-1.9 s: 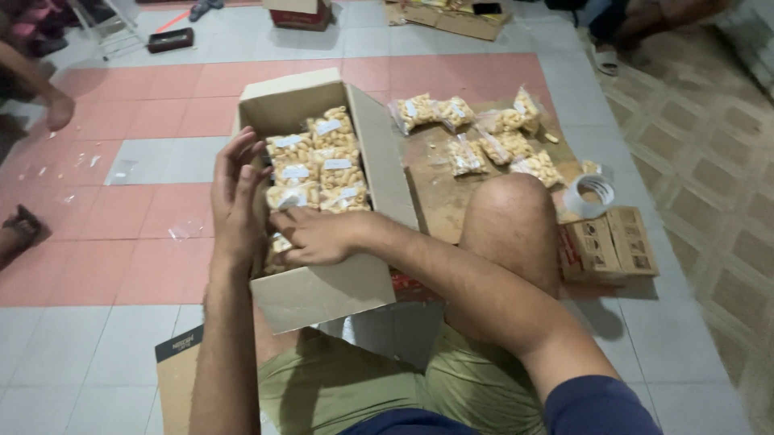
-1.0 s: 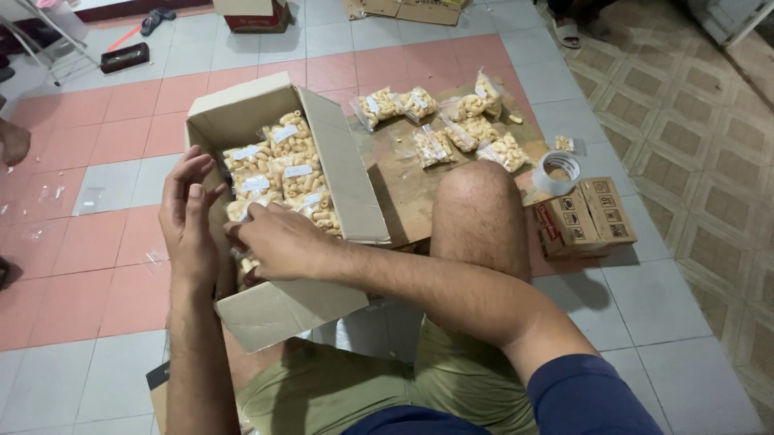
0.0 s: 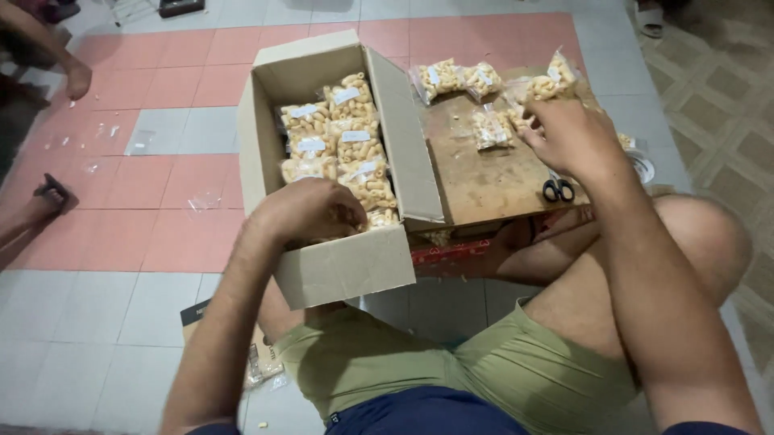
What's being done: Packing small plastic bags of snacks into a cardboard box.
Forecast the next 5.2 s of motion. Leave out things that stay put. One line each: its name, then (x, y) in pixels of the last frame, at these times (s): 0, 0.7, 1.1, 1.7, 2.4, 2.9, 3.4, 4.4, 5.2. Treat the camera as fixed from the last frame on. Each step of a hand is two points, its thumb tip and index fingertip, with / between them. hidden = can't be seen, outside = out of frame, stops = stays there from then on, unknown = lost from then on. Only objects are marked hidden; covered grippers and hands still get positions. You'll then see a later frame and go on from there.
clear labeled snack bag: (572, 143) (568, 140) (522, 131) (344, 174) (320, 146) (311, 150) (304, 149) (317, 145) (328, 167)
left hand: (352, 236)/(359, 227) (356, 178)/(364, 178) (338, 165)/(345, 173) (330, 177)/(328, 148) (300, 143)/(300, 143) (300, 145)/(294, 134) (286, 146)/(250, 109) (326, 175)/(301, 123) (332, 176)/(314, 142)
right hand: (525, 134)/(525, 125) (550, 174)/(547, 166) (544, 117)/(548, 110) (352, 139)/(356, 125) (344, 150)/(319, 131) (349, 152)/(321, 137) (343, 172)/(315, 124) (357, 140)/(335, 105) (347, 190)/(325, 138)

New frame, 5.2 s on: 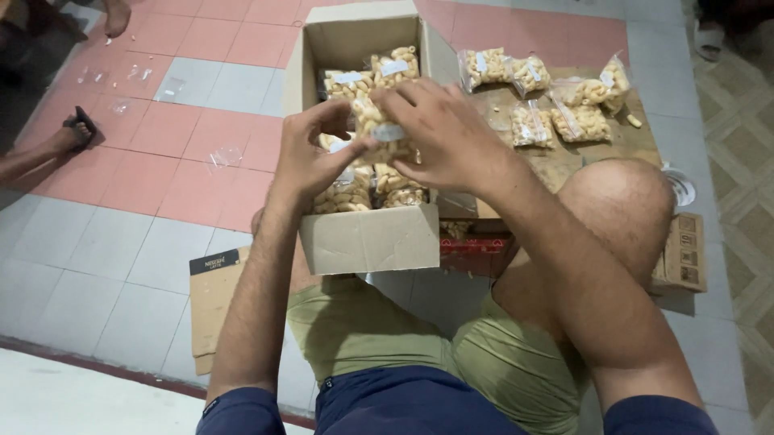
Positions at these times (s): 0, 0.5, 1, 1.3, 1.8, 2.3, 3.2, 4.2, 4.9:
clear labeled snack bag: (385, 130) (385, 189) (387, 191) (389, 190) (398, 193) (401, 191) (400, 193) (407, 193) (407, 193)
left hand: (379, 143)/(367, 106) (359, 109)/(363, 100) (357, 107)/(362, 100) (356, 106)/(361, 101) (357, 112)/(363, 109) (385, 133)/(385, 128) (385, 132)/(385, 134) stops
right hand: (389, 161)/(377, 105) (375, 183)/(390, 168) (379, 186)/(381, 168) (384, 202)/(389, 174) (405, 200)/(409, 193) (412, 216)/(413, 199) (413, 215)/(411, 193) (420, 212)/(414, 192) (420, 213)/(413, 191)

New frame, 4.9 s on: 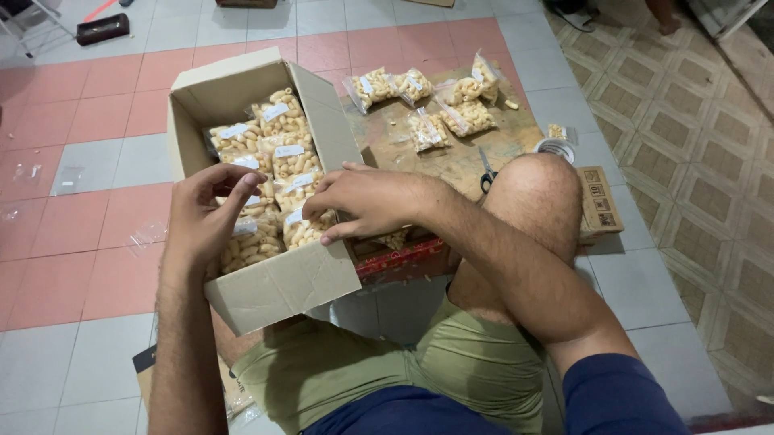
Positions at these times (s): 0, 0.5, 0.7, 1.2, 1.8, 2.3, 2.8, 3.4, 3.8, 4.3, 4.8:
left hand: (259, 176)/(266, 179) (254, 173)/(262, 177) (254, 172)/(262, 177) (250, 171)/(259, 176) (250, 171)/(260, 176) (249, 170)/(260, 176) (252, 172)/(260, 177) (245, 167)/(254, 174) (238, 166)/(250, 173) (238, 167)/(250, 174) (260, 176)/(264, 185)
right hand: (323, 244)/(314, 224) (322, 243)/(315, 225) (323, 241)/(312, 222) (325, 240)/(307, 219) (327, 238)/(308, 218) (326, 238)/(308, 217) (325, 239)/(307, 218) (327, 186)/(311, 183) (334, 167)/(320, 166) (455, 98)/(441, 95) (417, 155)/(417, 146)

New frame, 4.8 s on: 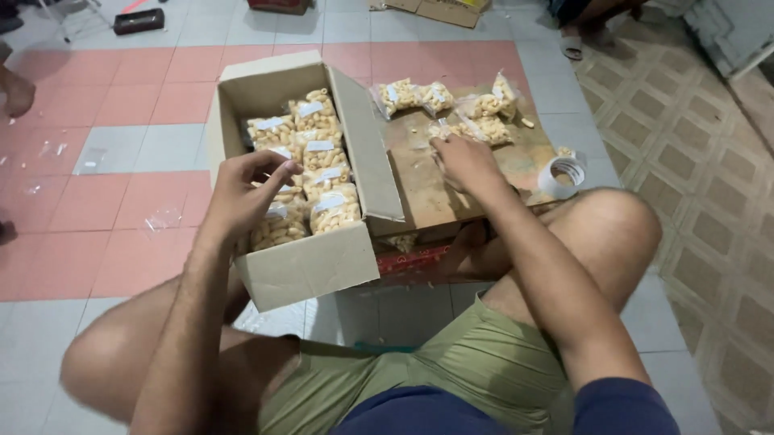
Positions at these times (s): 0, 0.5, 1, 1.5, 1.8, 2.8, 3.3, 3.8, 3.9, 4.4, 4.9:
clear snack bag: (445, 135) (446, 137) (436, 128) (327, 133) (287, 140) (275, 151) (280, 154) (280, 155) (281, 154) (294, 146) (298, 140)
left hand: (299, 163)/(300, 172) (302, 165)/(302, 168) (307, 165)/(307, 165) (288, 158)/(283, 133) (277, 153)/(272, 141) (242, 141)/(248, 138) (234, 140)/(245, 145) (241, 156)/(237, 130) (239, 157)/(249, 140) (243, 150)/(259, 139) (293, 164)/(270, 132)
right hand: (436, 160)/(436, 153) (436, 173)/(432, 154) (430, 149)/(435, 142) (341, 105)/(352, 109) (298, 129)/(313, 86) (292, 182)/(274, 118) (289, 183)/(275, 122) (293, 177)/(280, 124) (291, 178)/(281, 123) (292, 167)/(301, 111) (291, 158)/(302, 116)

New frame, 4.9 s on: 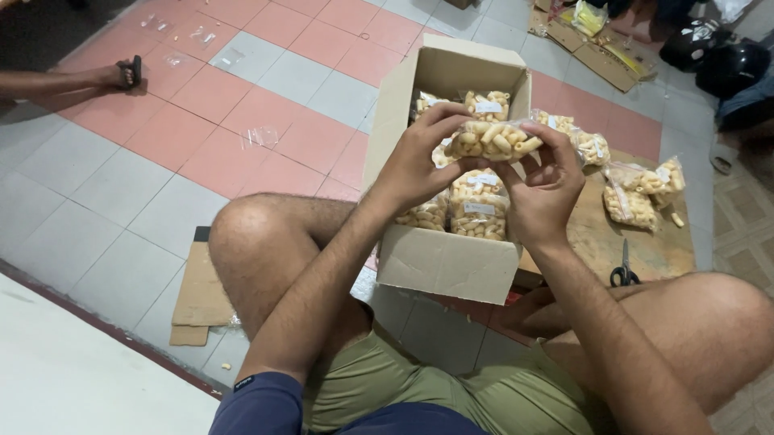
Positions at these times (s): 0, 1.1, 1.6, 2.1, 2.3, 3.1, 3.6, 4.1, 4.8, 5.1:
clear snack bag: (495, 140) (483, 136) (483, 144) (471, 177) (481, 157) (431, 95) (426, 95) (438, 95) stops
clear labeled snack bag: (630, 208) (630, 208) (630, 208) (630, 208) (630, 208) (630, 208) (630, 208) (630, 208) (627, 207) (634, 161)
left hand: (484, 162)/(483, 122) (479, 159)/(463, 119) (483, 170)/(448, 162) (477, 204)/(453, 182) (460, 132)/(448, 111) (408, 124)/(401, 99) stops
right hand: (483, 155)/(524, 122) (484, 163)/(516, 116) (479, 175)/(513, 119) (470, 207)/(471, 156) (474, 186)/(489, 142) (434, 113)/(432, 64) (432, 114)/(428, 77) (579, 131)/(573, 119) (597, 214)/(600, 202) (624, 172)/(639, 158)

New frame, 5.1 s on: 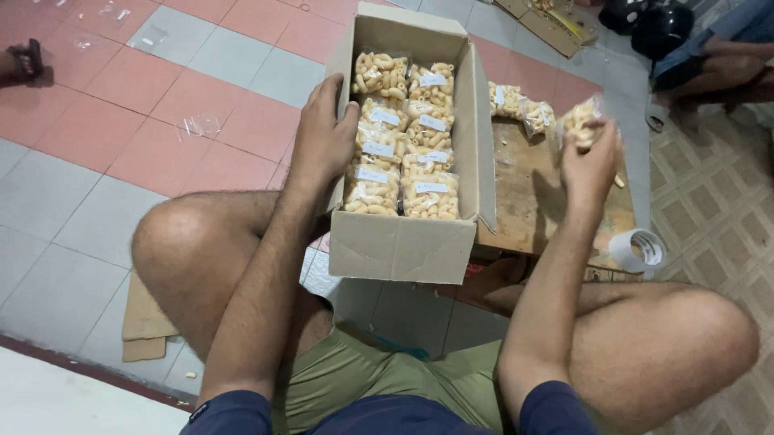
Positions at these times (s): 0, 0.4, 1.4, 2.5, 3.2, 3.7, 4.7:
clear labeled snack bag: (580, 127) (440, 90) (417, 106) (419, 125) (403, 114) (408, 120) (439, 116)
left hand: (351, 101)/(342, 74) (406, 106)/(395, 56) (414, 109)/(400, 86) (407, 105)/(411, 103) (377, 85)/(371, 52) (375, 91)/(373, 50) (431, 165)/(429, 84)
right hand: (571, 139)/(585, 124) (469, 110)/(493, 90) (448, 104)/(475, 76) (466, 96)/(462, 96) (396, 147)/(410, 89) (396, 152)/(425, 81) (426, 136)/(465, 85)

